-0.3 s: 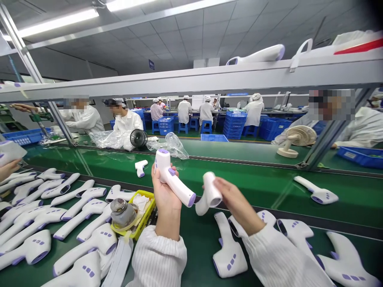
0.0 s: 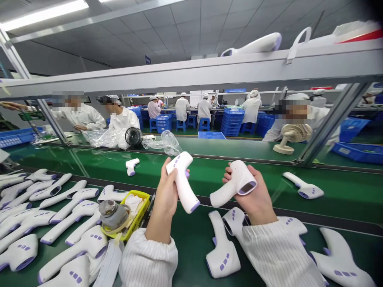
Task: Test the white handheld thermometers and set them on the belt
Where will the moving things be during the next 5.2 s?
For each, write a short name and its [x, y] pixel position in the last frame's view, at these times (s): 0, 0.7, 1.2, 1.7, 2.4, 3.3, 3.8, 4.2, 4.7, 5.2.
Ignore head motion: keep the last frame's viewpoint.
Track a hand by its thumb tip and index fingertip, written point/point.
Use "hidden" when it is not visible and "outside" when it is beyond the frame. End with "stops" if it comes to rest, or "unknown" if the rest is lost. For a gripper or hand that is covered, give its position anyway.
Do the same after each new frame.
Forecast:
white and purple thermometer: [183, 179] [178, 177] [130, 171] stops
white and purple thermometer: [235, 182] [229, 184] [229, 188] [233, 192] [232, 190] [196, 182] [178, 179] [166, 176] [171, 180] [188, 171]
white and purple thermometer: [305, 187] [305, 187] [305, 187] [305, 187] [305, 187] [305, 187] [305, 187] [221, 171] [215, 175] [193, 234]
left hand: [177, 167]/[169, 158] [189, 177]/[184, 173] [236, 200]/[228, 170] [244, 211]/[230, 174] [242, 203]/[225, 172] unknown
right hand: [244, 165]/[234, 163] [240, 168]/[234, 164] [239, 170]/[228, 166] [239, 176]/[230, 168] [237, 181]/[227, 167] [197, 214]/[189, 197] [196, 196]/[201, 197] [213, 182]/[205, 178] [220, 166]/[217, 161] [185, 244]/[177, 228]

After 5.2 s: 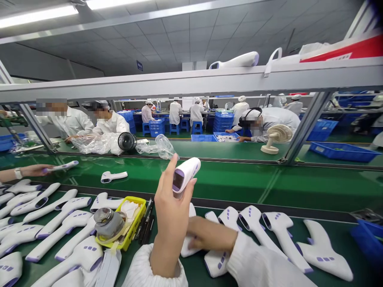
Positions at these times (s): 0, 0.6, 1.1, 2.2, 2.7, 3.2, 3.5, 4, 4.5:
white and purple thermometer: [186, 174] [225, 218] [205, 235] [190, 181] [167, 181] [114, 177] stops
white and purple thermometer: [190, 235] [218, 230] hidden [192, 236] [193, 222] [223, 189] [220, 187] stops
left hand: [195, 178]/[178, 157] [210, 182]/[209, 171] [189, 179]/[203, 171] [193, 188]/[188, 169] [172, 181]/[171, 181] [230, 197]/[221, 172] [228, 193]/[213, 169] [230, 195]/[213, 171] [227, 193]/[207, 171]
right hand: [184, 245]/[175, 231] [234, 169]/[229, 193] [211, 188]/[207, 212] [192, 234]/[188, 220] [185, 225]/[181, 217] [228, 164]/[216, 172] [226, 171]/[216, 167] [224, 175]/[216, 169] [223, 181]/[213, 170]

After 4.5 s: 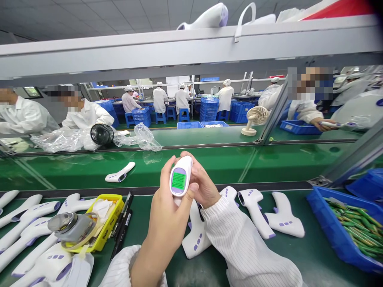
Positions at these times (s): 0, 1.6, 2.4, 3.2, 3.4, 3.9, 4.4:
white and purple thermometer: [180, 178] [123, 178] [144, 178] [163, 174] [86, 174] stops
white and purple thermometer: [196, 234] hidden [180, 202] [195, 166] [187, 174] [186, 178] [190, 182]
left hand: [193, 181]/[175, 159] [100, 173]/[113, 164] [124, 165]/[133, 157] [164, 173]/[157, 167] [172, 166]/[175, 159] [200, 192]/[185, 159] [207, 197]/[190, 161]
right hand: [190, 168]/[183, 157] [139, 194]/[144, 190] [171, 205]/[173, 190] [203, 150]/[204, 144] [202, 153]/[198, 151] [198, 160]/[191, 153] [199, 164]/[193, 158]

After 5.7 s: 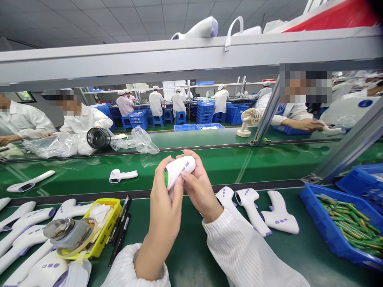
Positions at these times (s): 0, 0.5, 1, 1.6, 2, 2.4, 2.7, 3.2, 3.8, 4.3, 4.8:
white and purple thermometer: [180, 170] [147, 174] [155, 176] [155, 174] [159, 175] [170, 187] [157, 177] [112, 176] stops
white and purple thermometer: [205, 206] [205, 206] [205, 206] [199, 202] [198, 157] [215, 158] [202, 166] [187, 172] [190, 182] [189, 182] [185, 182]
left hand: [180, 175]/[169, 157] [132, 171]/[141, 166] unknown
right hand: [181, 172]/[184, 152] [147, 219]/[135, 213] [159, 198]/[158, 190] [201, 204]/[195, 190] [191, 161]/[193, 148] [223, 146]/[210, 149] [201, 155]/[202, 153] [196, 164]/[191, 151] [199, 164]/[194, 158] [198, 169]/[191, 157] [195, 173]/[188, 158]

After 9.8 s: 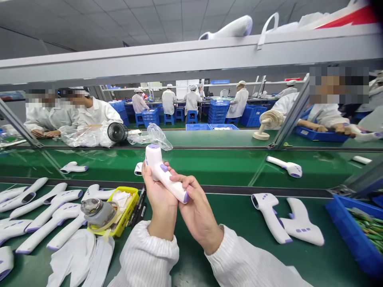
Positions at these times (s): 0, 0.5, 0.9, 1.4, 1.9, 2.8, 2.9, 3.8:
white and purple thermometer: [163, 172] [167, 173] [168, 173] [172, 159] [173, 161] [176, 165] stops
white and purple thermometer: [287, 167] [287, 167] [287, 167] [260, 164] [230, 162] [209, 178] [210, 180] [206, 177]
left hand: [149, 165]/[156, 161] [153, 161]/[150, 156] [153, 161]/[151, 156] [182, 163]/[163, 145] unknown
right hand: [184, 186]/[185, 192] [255, 162]/[258, 161] [268, 166]/[284, 172] unknown

